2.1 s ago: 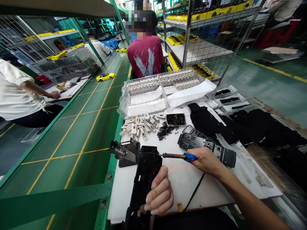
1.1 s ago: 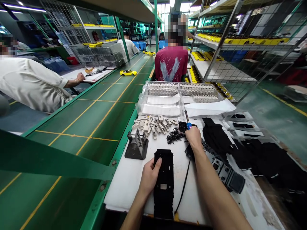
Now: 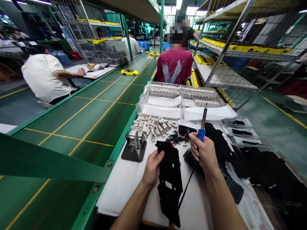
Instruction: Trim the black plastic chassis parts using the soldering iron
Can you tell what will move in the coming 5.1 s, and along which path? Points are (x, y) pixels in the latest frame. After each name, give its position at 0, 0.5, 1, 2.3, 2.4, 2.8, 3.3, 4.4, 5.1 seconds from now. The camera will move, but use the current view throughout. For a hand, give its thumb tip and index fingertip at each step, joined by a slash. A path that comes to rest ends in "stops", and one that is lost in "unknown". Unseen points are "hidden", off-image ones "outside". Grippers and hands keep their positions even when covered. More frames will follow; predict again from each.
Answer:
blue-handled soldering iron: (202, 132) (196, 142) (192, 144) (184, 149) (187, 149) (198, 149) (188, 152) (190, 156) (189, 155)
black plastic car chassis: (170, 182) (182, 184) (179, 184) (176, 187) (178, 187) (176, 187) (178, 190) (182, 192) (182, 191)
left hand: (164, 151)/(171, 147) (175, 153)/(181, 142) (174, 154)/(178, 146) (172, 158)/(175, 149) (174, 160)/(176, 150) (175, 159)/(176, 160) (181, 164)/(178, 155) (183, 163)/(181, 160) (182, 161)/(180, 160)
right hand: (190, 134)/(190, 136) (185, 142)/(185, 144) (184, 145)/(183, 146) (181, 151)/(183, 157) (183, 151)/(184, 156) (193, 151)/(192, 155) (185, 157)/(186, 160) (188, 158)/(188, 156) (187, 157)/(187, 158)

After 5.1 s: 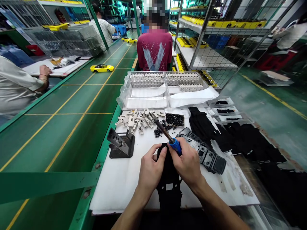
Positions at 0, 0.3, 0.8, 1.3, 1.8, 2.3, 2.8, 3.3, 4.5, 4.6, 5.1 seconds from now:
blue-handled soldering iron: (174, 143) (177, 142) (178, 141) (178, 141) (178, 144) (178, 144) (181, 145) (180, 143) (183, 143) (188, 140) (184, 148)
black plastic car chassis: (169, 179) (171, 182) (170, 185) (168, 183) (169, 185) (169, 183) (169, 182) (169, 183) (172, 181) (168, 177) (137, 181)
left hand: (167, 150)/(166, 149) (168, 151)/(168, 155) (169, 155)/(169, 158) (168, 156)/(168, 164) (167, 157)/(168, 163) (167, 154)/(168, 161) (167, 153)/(169, 161) (168, 153)/(169, 161) (165, 148)/(171, 158) (161, 144)/(167, 152) (153, 160)/(144, 171)
right hand: (172, 146)/(172, 146) (172, 146)/(174, 148) (169, 148)/(173, 148) (168, 150)/(175, 151) (168, 150)/(176, 153) (169, 147)/(176, 152) (170, 151)/(176, 150) (169, 148)/(174, 150) (175, 144)/(180, 153) (179, 141)/(181, 149) (185, 147)/(190, 153)

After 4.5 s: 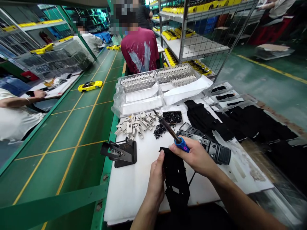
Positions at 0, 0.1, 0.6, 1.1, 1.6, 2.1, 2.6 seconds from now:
blue-handled soldering iron: (180, 142) (184, 139) (184, 145) (178, 147) (179, 148) (179, 149) (173, 141)
black plastic car chassis: (176, 182) (172, 178) (139, 190) (140, 192) (142, 192) (141, 193) (134, 202)
left hand: (164, 150)/(172, 159) (160, 146)/(167, 153) (152, 166)/(145, 178) (150, 166)/(151, 182) (151, 167)/(155, 183) (151, 169)/(154, 183) (134, 170)/(141, 188)
right hand: (171, 146)/(178, 153) (175, 142)/(179, 149) (185, 144)/(191, 150) (179, 146)/(186, 150) (177, 147)/(187, 150) (178, 147)/(186, 151) (167, 140)/(174, 146)

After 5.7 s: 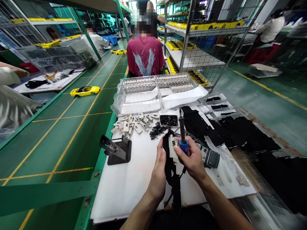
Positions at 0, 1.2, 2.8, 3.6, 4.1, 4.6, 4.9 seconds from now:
blue-handled soldering iron: (183, 144) (177, 143) (177, 142) (183, 148) (180, 147) (203, 148) (203, 150)
black plastic car chassis: (172, 171) (163, 169) (165, 166) (166, 167) (145, 166) (145, 172) (146, 173)
beige plastic insert: (173, 148) (165, 147) (167, 150) hidden hidden hidden hidden
left hand: (163, 148)/(164, 136) (154, 147)/(156, 139) (156, 148)/(153, 136) (163, 149)/(168, 148) (153, 148)/(154, 153) (159, 155)/(157, 161) (161, 157)/(156, 164)
right hand: (175, 147)/(175, 141) (168, 147)/(169, 141) (168, 147)/(167, 142) (168, 156)/(173, 152) (178, 154)/(174, 147) (209, 154)/(213, 155) (210, 155)/(216, 158)

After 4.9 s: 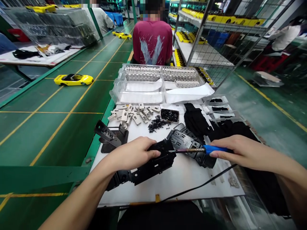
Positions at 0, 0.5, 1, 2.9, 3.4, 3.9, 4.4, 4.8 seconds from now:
blue-handled soldering iron: (205, 149) (206, 154) hidden (199, 155) (192, 155) stops
left hand: (161, 152)/(155, 158) (161, 156)/(154, 162) (161, 153)/(153, 160) (162, 149)/(151, 153) (162, 150)/(152, 154) (163, 151)/(152, 155) (162, 150)/(152, 154) (164, 152)/(154, 156)
right hand: (212, 156)/(216, 159) (215, 159)/(221, 165) unknown

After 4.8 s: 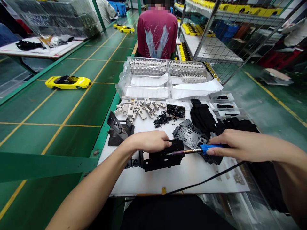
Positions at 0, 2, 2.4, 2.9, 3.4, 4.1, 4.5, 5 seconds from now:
blue-handled soldering iron: (201, 149) (197, 140) (192, 134) (174, 122) (183, 126) (175, 126) (176, 125) (189, 129)
black plastic car chassis: (153, 158) outside outside outside outside hidden hidden hidden
black plastic car chassis: (196, 139) (181, 156) (149, 156) (147, 163) (153, 160) (155, 161) (169, 159) (179, 162)
left hand: (173, 146)/(163, 150) (163, 148)/(170, 138) (147, 144)/(144, 136) (146, 147)/(146, 142) (150, 145)/(153, 139) (153, 140)/(155, 137) (172, 138)/(168, 130) (179, 138)/(178, 139)
right hand: (210, 155)/(221, 159) (194, 148)/(190, 154) (181, 135)/(184, 141) (172, 125)/(173, 125) (176, 129)/(176, 129) (171, 130)/(172, 132) (171, 127)/(170, 130) (180, 132)/(181, 133)

